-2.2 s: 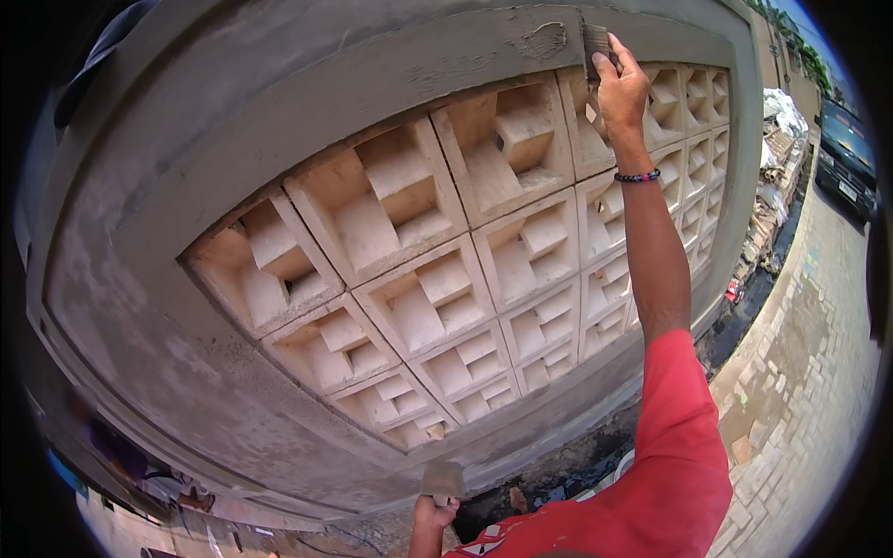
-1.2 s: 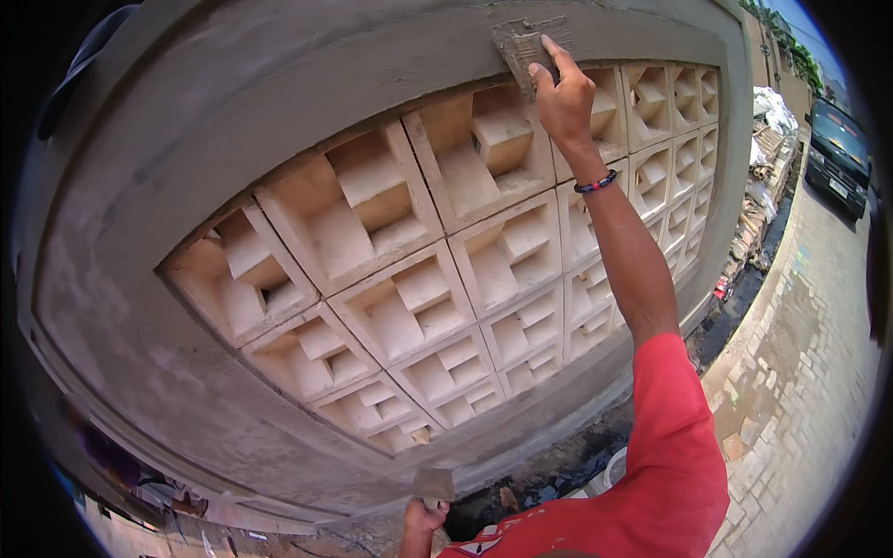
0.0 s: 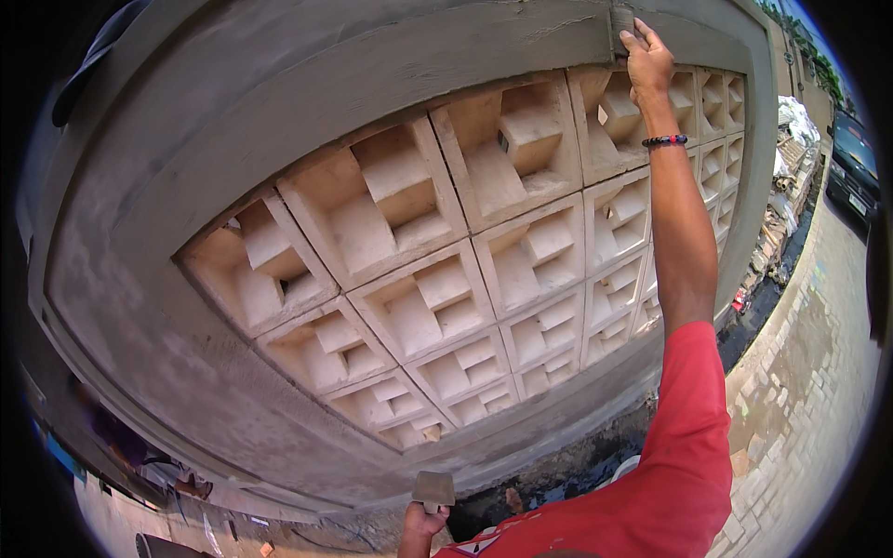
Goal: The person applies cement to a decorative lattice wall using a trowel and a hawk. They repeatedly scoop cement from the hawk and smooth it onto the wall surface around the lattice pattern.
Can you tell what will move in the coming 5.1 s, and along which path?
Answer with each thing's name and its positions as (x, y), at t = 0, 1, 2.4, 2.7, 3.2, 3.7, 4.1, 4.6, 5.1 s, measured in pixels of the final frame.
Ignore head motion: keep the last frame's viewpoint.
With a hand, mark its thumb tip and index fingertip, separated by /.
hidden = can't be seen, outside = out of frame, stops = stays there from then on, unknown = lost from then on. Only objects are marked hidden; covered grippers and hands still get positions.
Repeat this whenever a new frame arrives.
small cement-covered trowel with block handle: (622, 32) (565, 27) (394, 96) (538, 31) (559, 41) (280, 182) (519, 23) (396, 69) (222, 189)
flat rectangular plastering hawk: (434, 488) (439, 482) (436, 484) (434, 491) (426, 488) (426, 481) (415, 496) (412, 490) (406, 494)
left hand: (420, 489)/(429, 482) (426, 482)/(436, 476) (424, 485)/(432, 479) (420, 491)/(429, 485) (415, 488)/(422, 481) (412, 482)/(422, 477) (403, 498)/(410, 492) (400, 491)/(408, 486) (394, 495)/(402, 491)
right hand: (623, 32)/(630, 19) (572, 27)/(577, 9) (437, 96)/(436, 61) (538, 29)/(549, 9) (553, 49)/(564, 29) (319, 174)/(315, 139) (514, 26)/(528, 8) (401, 74)/(412, 42) (247, 185)/(241, 150)

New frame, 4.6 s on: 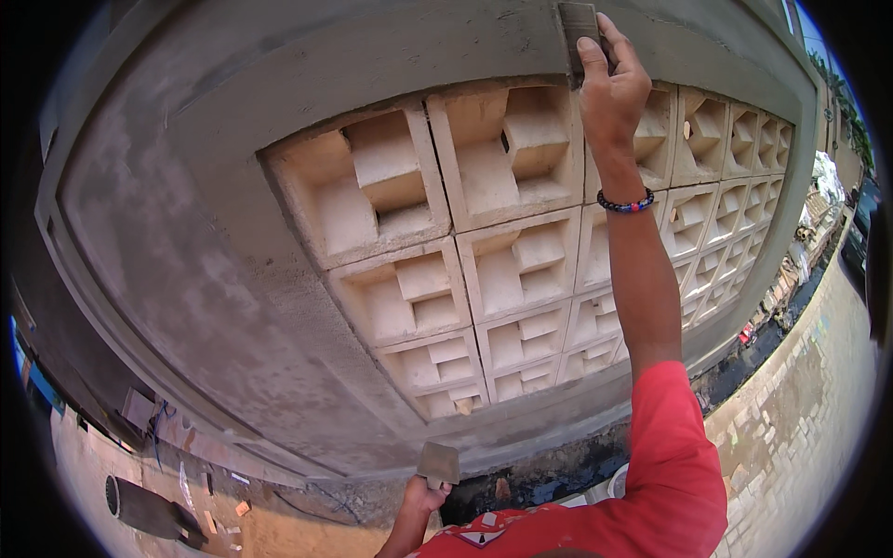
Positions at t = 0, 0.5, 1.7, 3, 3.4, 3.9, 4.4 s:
small cement-covered trowel with block handle: (579, 39) (366, 84) (331, 108) (572, 54) (269, 155) (274, 95) (414, 32)
flat rectangular plastering hawk: (438, 463) (431, 467) (433, 472) (422, 472) (422, 473) (421, 480) (416, 483)
left hand: (425, 463)/(435, 458) (418, 467)/(427, 463) (420, 475)/(427, 469) (410, 473)/(418, 468) (409, 476)/(417, 470) (411, 485)/(416, 476) (407, 486)/(412, 479)
right hand: (587, 45)/(597, 23) (404, 87)/(406, 51) (378, 108)/(378, 72) (578, 57)/(591, 35) (303, 148)/(303, 109) (294, 105)/(296, 66) (408, 42)/(428, 12)

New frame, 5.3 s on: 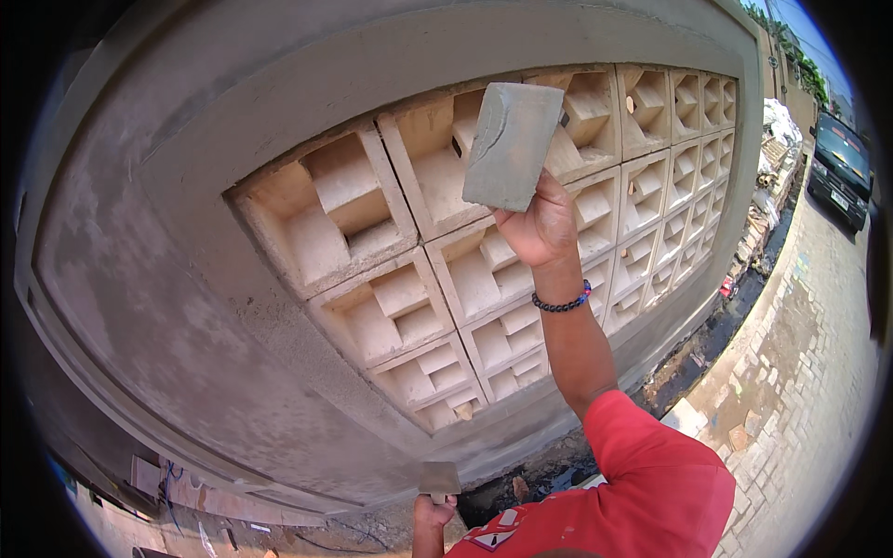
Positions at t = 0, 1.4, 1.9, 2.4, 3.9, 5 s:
small cement-covered trowel with block handle: (512, 146) (607, 309) (580, 351) (591, 331) (643, 111) (578, 78)
flat rectangular plastering hawk: (438, 478) (551, 332) (527, 334) (534, 361) (479, 435) (474, 428)
left hand: (426, 480)/(435, 473) (533, 344)/(545, 328) (507, 353)/(516, 333) (511, 364)/(524, 352) (465, 432)/(476, 427) (459, 430)/(469, 424)
right hand: (541, 161)/(518, 138) (613, 311)/(621, 298) (602, 350)/(589, 334) (605, 320)/(587, 308) (651, 125)/(644, 111) (591, 88)/(589, 82)

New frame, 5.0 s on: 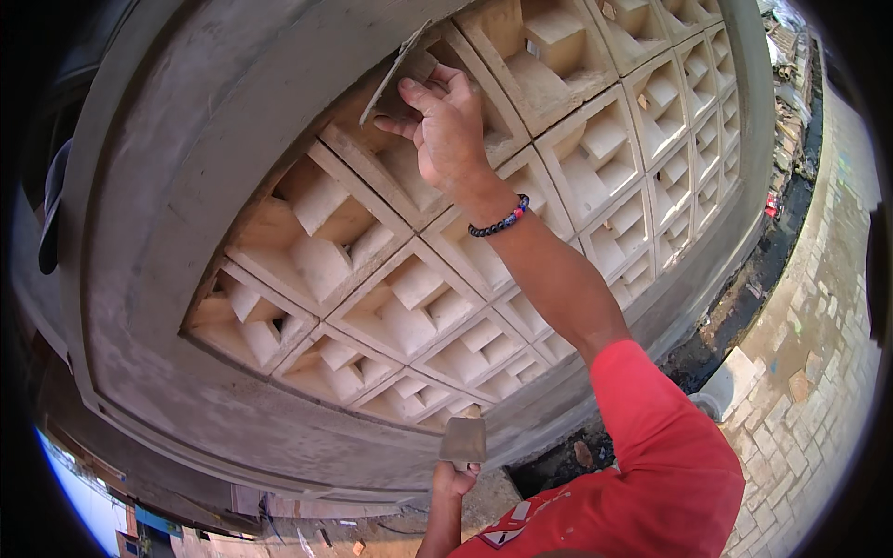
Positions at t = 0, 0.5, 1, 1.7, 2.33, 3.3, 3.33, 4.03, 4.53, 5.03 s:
small cement-covered trowel with block handle: (399, 74) (507, 14) (390, 106) (439, 35) (357, 265) (444, 401) (445, 402) (492, 380) (498, 410) (488, 380)
flat rectangular plastering hawk: (463, 439) (466, 443) (468, 436) (465, 446) (447, 445) (396, 407) (396, 407) (407, 419) (448, 420) (436, 427)
left hand: (448, 443)/(459, 436) (451, 446)/(461, 439) (453, 440)/(464, 433) (451, 448)/(461, 439) (436, 451)/(445, 440) (385, 421)/(391, 400) (385, 421)/(390, 400) (388, 442)/(401, 418) (449, 443)/(448, 419) (416, 438)/(430, 417)
right hand: (416, 79)/(425, 64) (540, 6)/outside (416, 103)/(431, 74) (457, 37)/(478, 23) (372, 268)/(360, 236) (463, 405)/(441, 380) (466, 406)/(443, 381) (494, 374)/(473, 367) (494, 401)/(477, 410) (489, 363)/(482, 348)

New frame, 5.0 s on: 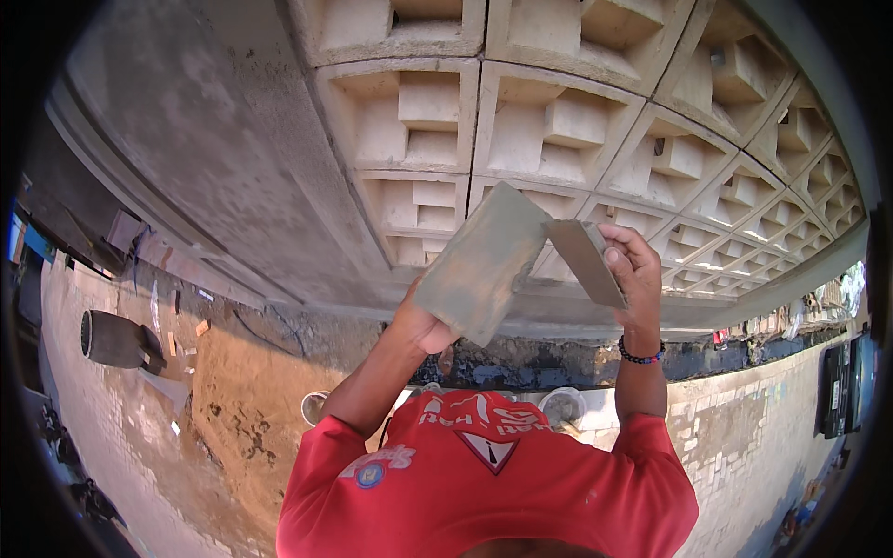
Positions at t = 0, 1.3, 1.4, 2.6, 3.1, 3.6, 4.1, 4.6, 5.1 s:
small cement-covered trowel with block handle: (586, 261) (708, 227) (757, 203) (816, 114) (784, 98) (819, 113) (810, 137) (762, 51) (771, 37)
flat rectangular plastering hawk: (483, 264) (465, 288) (468, 288) (460, 289) (464, 285) (454, 290) (462, 290) (460, 286) (450, 290)
left hand: (452, 262)/(478, 248) (447, 285)/(460, 282) (451, 284)/(464, 281) (443, 286)/(456, 281) (448, 280)/(461, 277) (437, 287)/(451, 284) (447, 286)/(461, 284) (442, 285)/(455, 282) (433, 286)/(446, 283)
right hand: (612, 249)/(601, 229) (714, 249)/(712, 224) (760, 224)/(762, 200) (816, 125)/(821, 131) (789, 114)/(794, 109) (817, 124)/(820, 124) (810, 146)/(820, 147) (776, 84)/(792, 74) (770, 59)/(790, 50)

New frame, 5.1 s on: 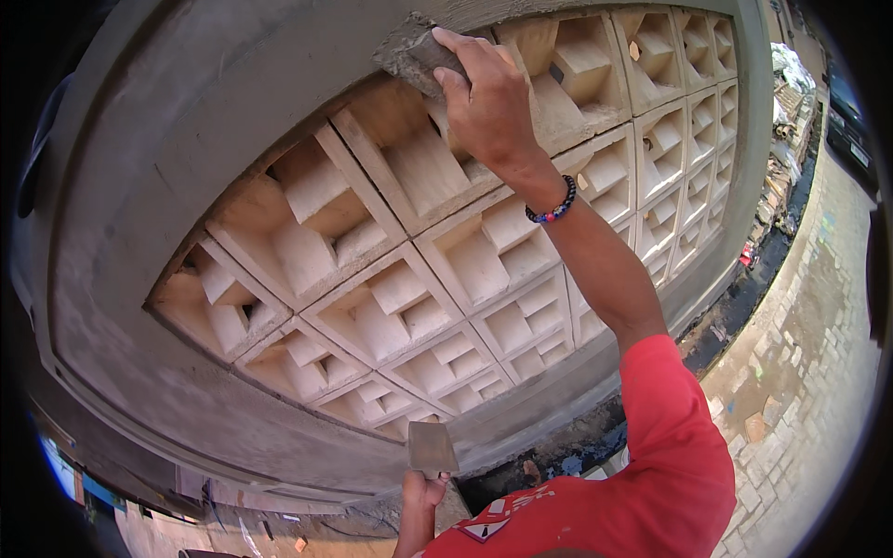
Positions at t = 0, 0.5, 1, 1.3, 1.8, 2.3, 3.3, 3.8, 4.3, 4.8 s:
small cement-covered trowel with block handle: (419, 54) (589, 27) (383, 115) (606, 32) (345, 127) outside (608, 19) (422, 64) (545, 47) (398, 112)
flat rectangular plastering hawk: (433, 446) (429, 458) (431, 453) (431, 459) (453, 446) (437, 467) (437, 457) (440, 455) (439, 461) (447, 456)
left hand: (416, 451)/(427, 443) (412, 461)/(422, 452) (415, 457)/(426, 448) (414, 462)/(425, 455) (436, 449)/(449, 440) (422, 468)/(434, 461) (421, 456)/(434, 452) (426, 456)/(438, 450) stops
right hand: (443, 72)/(440, 35) (597, 37)/(601, 27) (403, 117)/(424, 89) (611, 37)/(623, 23) (391, 126)/(385, 88) outside (615, 31)/(619, 22) (435, 76)/(456, 60) (548, 50)/(565, 26) (415, 125)/(424, 84)

